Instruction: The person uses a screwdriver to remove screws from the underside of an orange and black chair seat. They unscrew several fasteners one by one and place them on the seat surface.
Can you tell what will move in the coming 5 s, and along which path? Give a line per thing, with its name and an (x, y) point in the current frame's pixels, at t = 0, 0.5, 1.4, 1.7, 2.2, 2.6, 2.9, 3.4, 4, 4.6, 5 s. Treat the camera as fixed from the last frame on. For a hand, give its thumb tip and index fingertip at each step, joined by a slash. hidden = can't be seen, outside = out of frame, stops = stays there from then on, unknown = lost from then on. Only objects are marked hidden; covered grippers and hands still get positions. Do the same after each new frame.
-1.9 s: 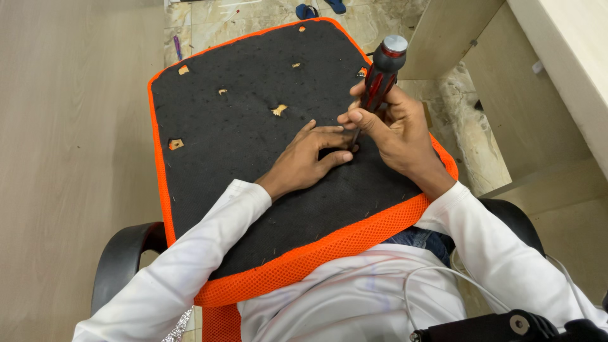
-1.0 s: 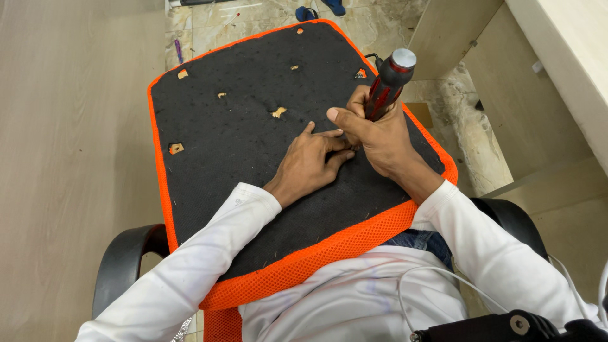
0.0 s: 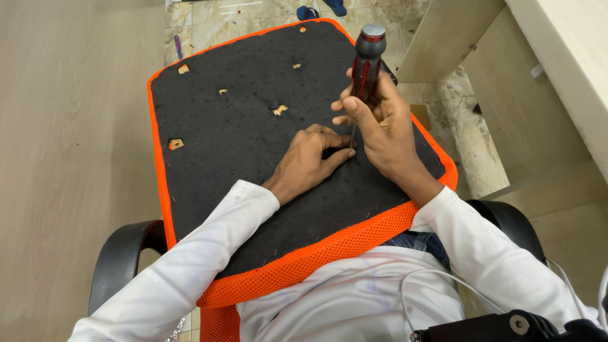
red and black screwdriver: (364, 81) (395, 94) (398, 81) (398, 77) (392, 81) (396, 78) (397, 77) (397, 76) (395, 78) (402, 82) (409, 85)
right hand: (349, 104)/(351, 77) (372, 90)/(372, 106) (388, 82)/(419, 45) (388, 81)/(406, 48) (371, 92)/(405, 52) (388, 82)/(428, 39) (399, 77)/(434, 39) (396, 81)/(443, 35) (399, 81)/(428, 42) (389, 85)/(430, 50) (422, 84)/(455, 41)

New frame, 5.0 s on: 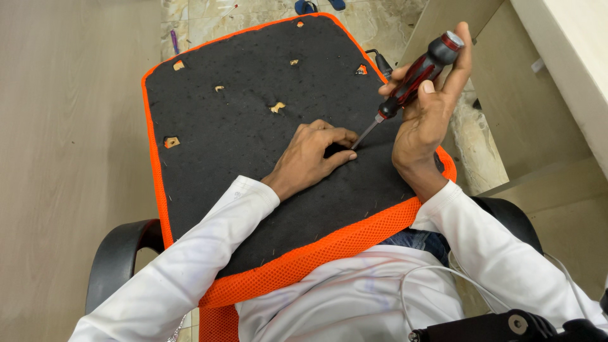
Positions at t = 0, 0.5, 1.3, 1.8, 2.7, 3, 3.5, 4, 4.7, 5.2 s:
red and black screwdriver: (411, 83) (410, 80) (397, 76) (398, 73) (395, 72) (402, 75) (398, 74) (402, 74) (397, 76) (396, 72)
right hand: (425, 82)/(459, 39) (431, 80)/(444, 44) (391, 78)/(407, 48) (402, 76)/(413, 46) (398, 76)/(418, 38) (381, 81)/(416, 51) (388, 79)/(403, 52) (390, 74)/(407, 43) (416, 72)/(401, 57) (376, 83)/(397, 50)

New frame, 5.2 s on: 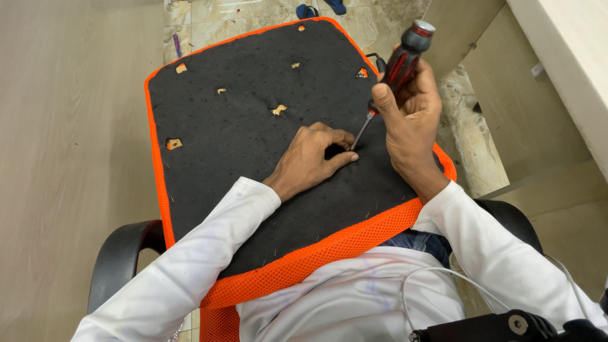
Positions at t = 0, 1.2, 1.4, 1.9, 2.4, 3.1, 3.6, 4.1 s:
right hand: (375, 85)/(397, 52) (383, 84)/(401, 54) (390, 80)/(399, 55) (396, 76)/(401, 54) (401, 79)/(408, 49) (377, 82)/(402, 51) (378, 83)/(402, 50) (382, 82)/(409, 51)

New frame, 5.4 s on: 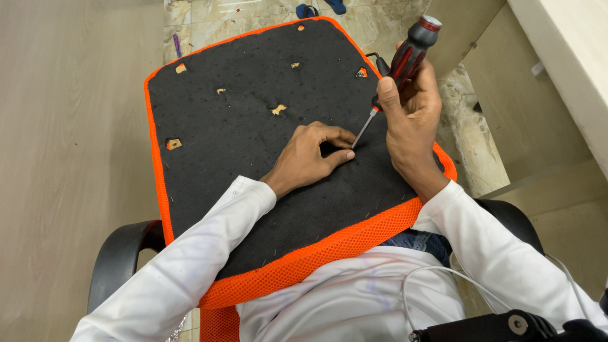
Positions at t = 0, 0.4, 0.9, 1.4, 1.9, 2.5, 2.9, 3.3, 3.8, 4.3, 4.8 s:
right hand: (383, 81)/(403, 46) (382, 84)/(404, 52) (382, 83)/(411, 45) (384, 84)/(415, 46) (395, 77)/(420, 39) (396, 77)/(405, 51) (392, 78)/(408, 50) (405, 76)/(419, 43) (393, 77)/(414, 40) (403, 81)/(416, 48) (390, 79)/(415, 41)

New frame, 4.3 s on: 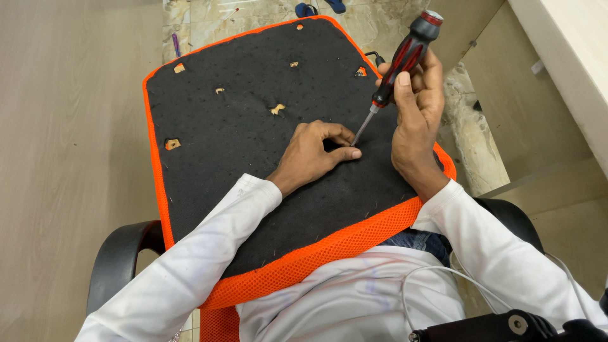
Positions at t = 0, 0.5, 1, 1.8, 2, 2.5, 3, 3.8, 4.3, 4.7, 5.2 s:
right hand: (402, 80)/(415, 47) (389, 79)/(414, 41) (399, 78)/(408, 45) (394, 78)/(410, 46) (408, 74)/(418, 39) (408, 74)/(407, 48) (404, 72)/(404, 53) (397, 83)/(407, 49) (395, 80)/(402, 48) (398, 84)/(404, 55) (410, 77)/(414, 48)

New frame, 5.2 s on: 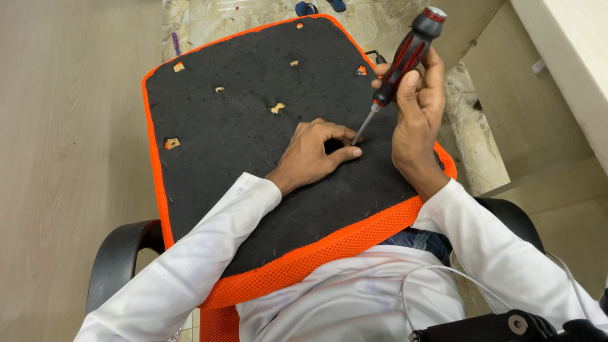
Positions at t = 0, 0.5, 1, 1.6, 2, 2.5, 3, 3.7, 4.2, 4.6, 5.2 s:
right hand: (410, 75)/(414, 46) (398, 77)/(405, 46) (407, 71)/(404, 49) (410, 76)/(416, 39) (395, 76)/(405, 48) (385, 81)/(405, 46) (385, 75)/(405, 44) (384, 80)/(406, 45) (382, 85)/(401, 52) (391, 80)/(391, 53) (394, 75)/(390, 59)

